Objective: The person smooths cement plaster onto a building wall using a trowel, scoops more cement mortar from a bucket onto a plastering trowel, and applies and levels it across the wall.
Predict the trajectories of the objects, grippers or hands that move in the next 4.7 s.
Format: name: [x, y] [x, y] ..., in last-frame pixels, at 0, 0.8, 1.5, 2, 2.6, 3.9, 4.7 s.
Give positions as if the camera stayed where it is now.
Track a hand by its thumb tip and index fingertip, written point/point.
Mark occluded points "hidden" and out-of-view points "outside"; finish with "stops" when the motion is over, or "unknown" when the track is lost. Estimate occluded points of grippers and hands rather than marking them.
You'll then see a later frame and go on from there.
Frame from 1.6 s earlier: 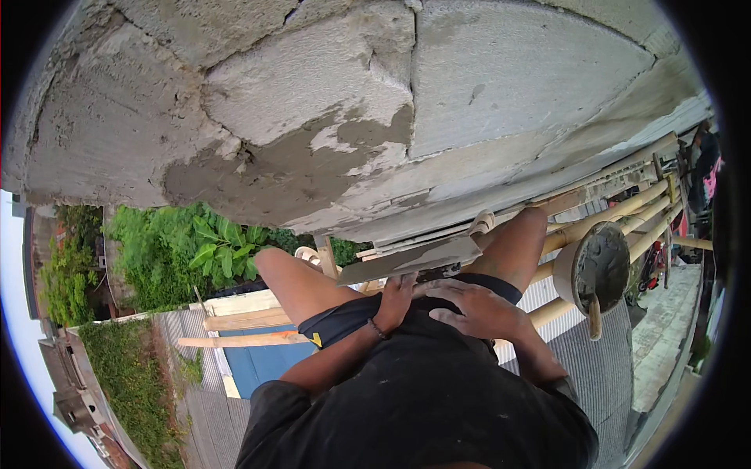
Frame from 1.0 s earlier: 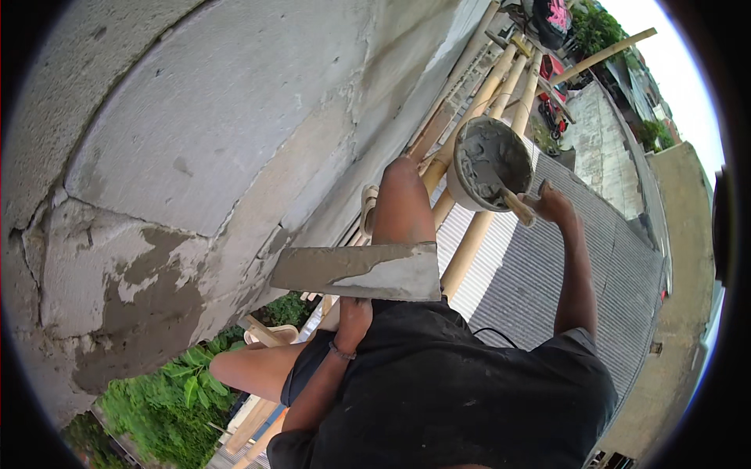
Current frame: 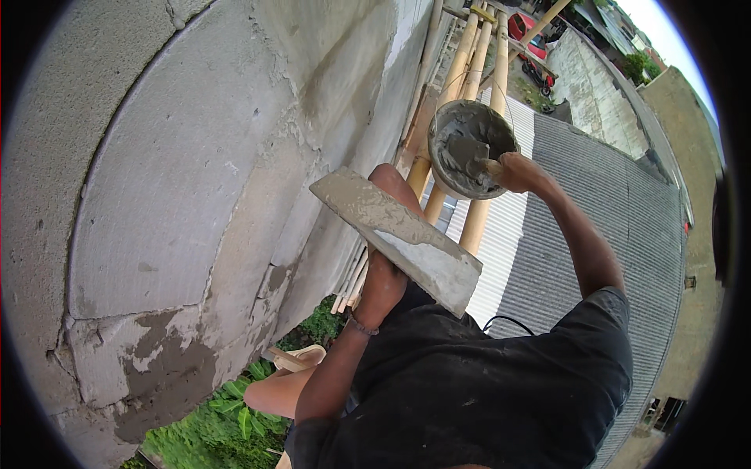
large rectangular steel plastering trowel: [397, 239] [470, 196] [474, 190] [473, 192] [469, 186] [484, 183] [544, 114]
small wooden-handled scooping trowel: [482, 163] [529, 150] [542, 162] [553, 149] [565, 131] [530, 160] hidden
left hand: [407, 260]/[399, 238] [452, 200]/[456, 179] [465, 203]/[468, 177] [462, 203]/[463, 174] [463, 181]/[466, 163] [475, 200]/[477, 171] [534, 136]/[541, 119]
right hand: [493, 173]/[505, 177] [546, 182]/[541, 195] [584, 181]/[568, 189] [586, 183]/[573, 184] [560, 183]/[574, 159] [544, 193]/[550, 172] [512, 191]/[516, 172]

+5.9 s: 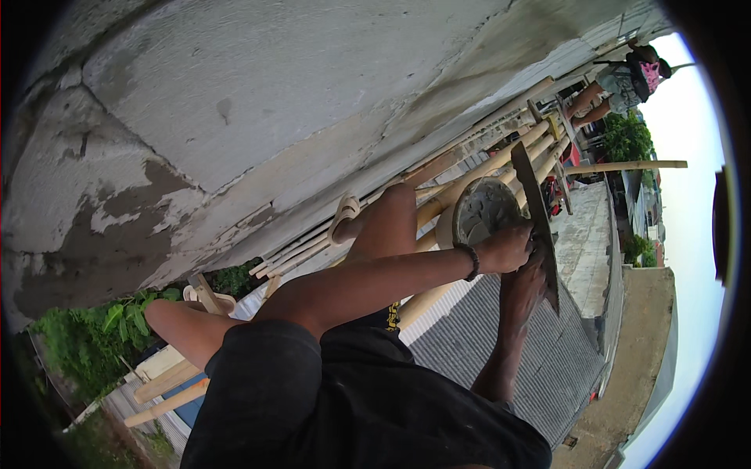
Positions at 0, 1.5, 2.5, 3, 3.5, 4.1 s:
large rectangular steel plastering trowel: [539, 225] [274, 241] [260, 230] [266, 247] [272, 232] [260, 229]
left hand: [529, 252]/[530, 242] [243, 340]/[234, 323] stops
right hand: [518, 260]/[538, 247] [270, 262]/[271, 248] [269, 247]/[279, 238] [276, 257]/[275, 243] [272, 249]/[272, 233] [270, 246]/[277, 234]

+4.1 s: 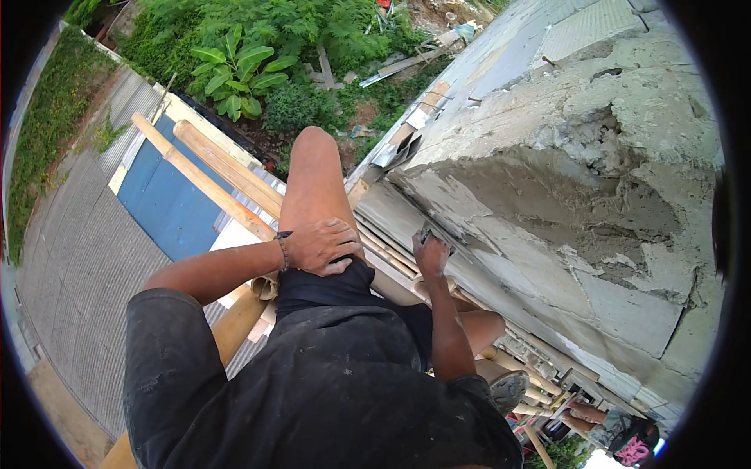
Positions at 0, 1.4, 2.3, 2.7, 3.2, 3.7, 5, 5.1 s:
large rectangular steel plastering trowel: [427, 219] [427, 226] [422, 220] [434, 226] [409, 231] [399, 221] [412, 222] [413, 222]
right hand: [417, 236]/[427, 237] [418, 237]/[428, 234] [407, 231]/[412, 239] [426, 241]/[434, 245] [398, 241]/[403, 243] [388, 231]/[391, 236] [400, 230]/[403, 238] [400, 228]/[403, 236]

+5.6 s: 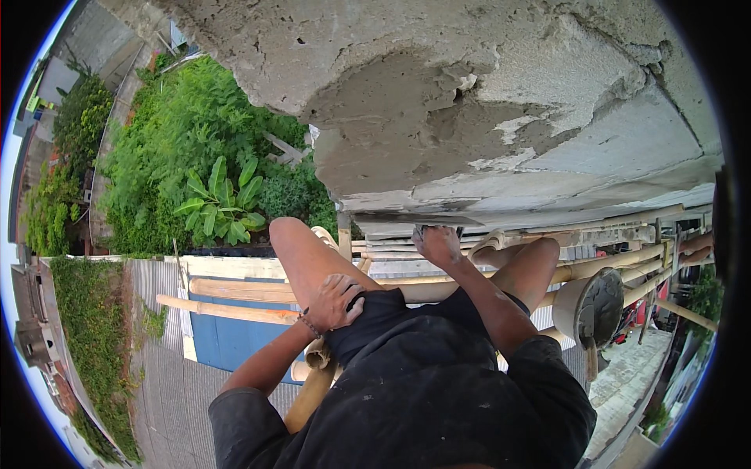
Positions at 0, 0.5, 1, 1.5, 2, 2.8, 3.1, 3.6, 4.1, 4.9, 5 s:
large rectangular steel plastering trowel: [425, 219] [416, 227] [409, 219] [436, 235] [431, 235] [427, 236] [426, 237] [428, 239] [420, 235] [434, 236] [428, 235]
left hand: [362, 300]/[364, 289] [361, 299]/[361, 288] [354, 300]/[354, 288] [354, 299]/[354, 281] [359, 292]/[360, 277] [352, 290]/[353, 274] [350, 289]/[351, 273] [354, 290]/[354, 274] [355, 303]/[359, 287] [348, 277]/[354, 268] [362, 296]/[370, 283]
right hand: [419, 239]/[428, 239] [410, 241]/[417, 244] [408, 242]/[415, 239] [424, 251]/[433, 255] [421, 248]/[428, 248] [419, 248]/[425, 249] [418, 250]/[424, 252] [419, 249]/[425, 251] [412, 249]/[420, 251] [423, 256]/[428, 254] [427, 253]/[430, 255]

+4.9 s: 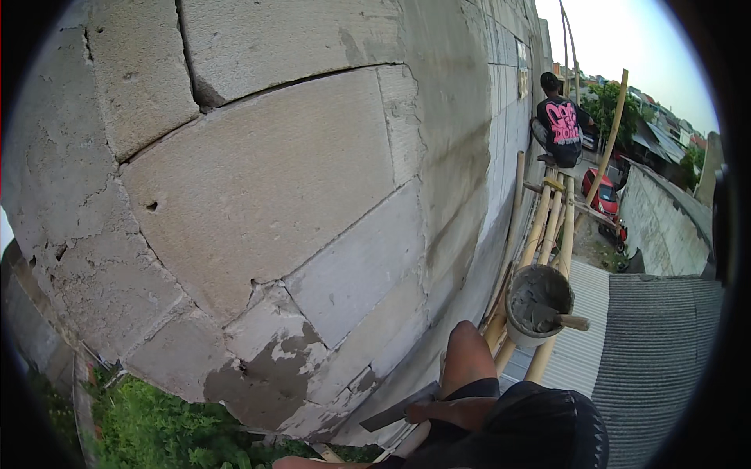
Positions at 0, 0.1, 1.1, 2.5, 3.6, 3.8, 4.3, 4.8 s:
large rectangular steel plastering trowel: [400, 407] [394, 410] [404, 407] [372, 418] [366, 407] [374, 404] [374, 413] [371, 413]
right hand: [407, 424]/[411, 419] [406, 421]/[411, 419] [411, 418]/[417, 412] [375, 427]/[383, 420] [375, 414]/[386, 408] [380, 411]/[381, 401] [379, 421]/[382, 412] [377, 419]/[379, 412]

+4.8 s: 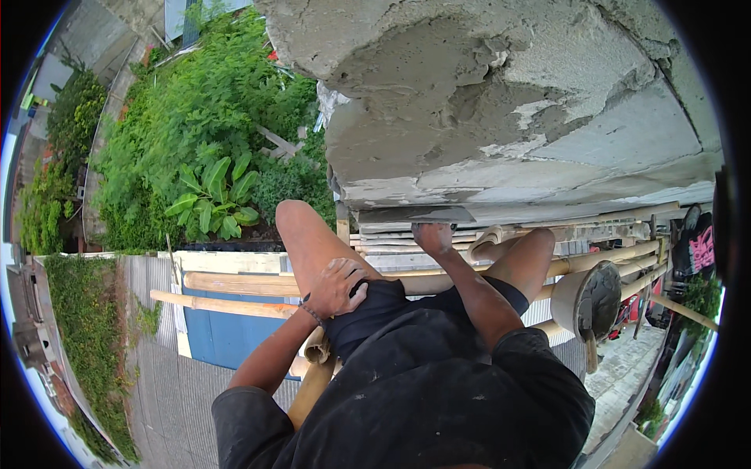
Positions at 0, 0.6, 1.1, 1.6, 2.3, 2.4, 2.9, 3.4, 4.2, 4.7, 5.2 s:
right hand: [415, 226]/[423, 222] [411, 235]/[420, 231] [407, 228]/[415, 229] [422, 237]/[430, 229] [401, 225]/[409, 228] [402, 226]/[410, 228] [422, 235]/[429, 227] [406, 230]/[416, 233] [419, 229]/[427, 225] [404, 229]/[413, 235] [413, 227]/[422, 228]

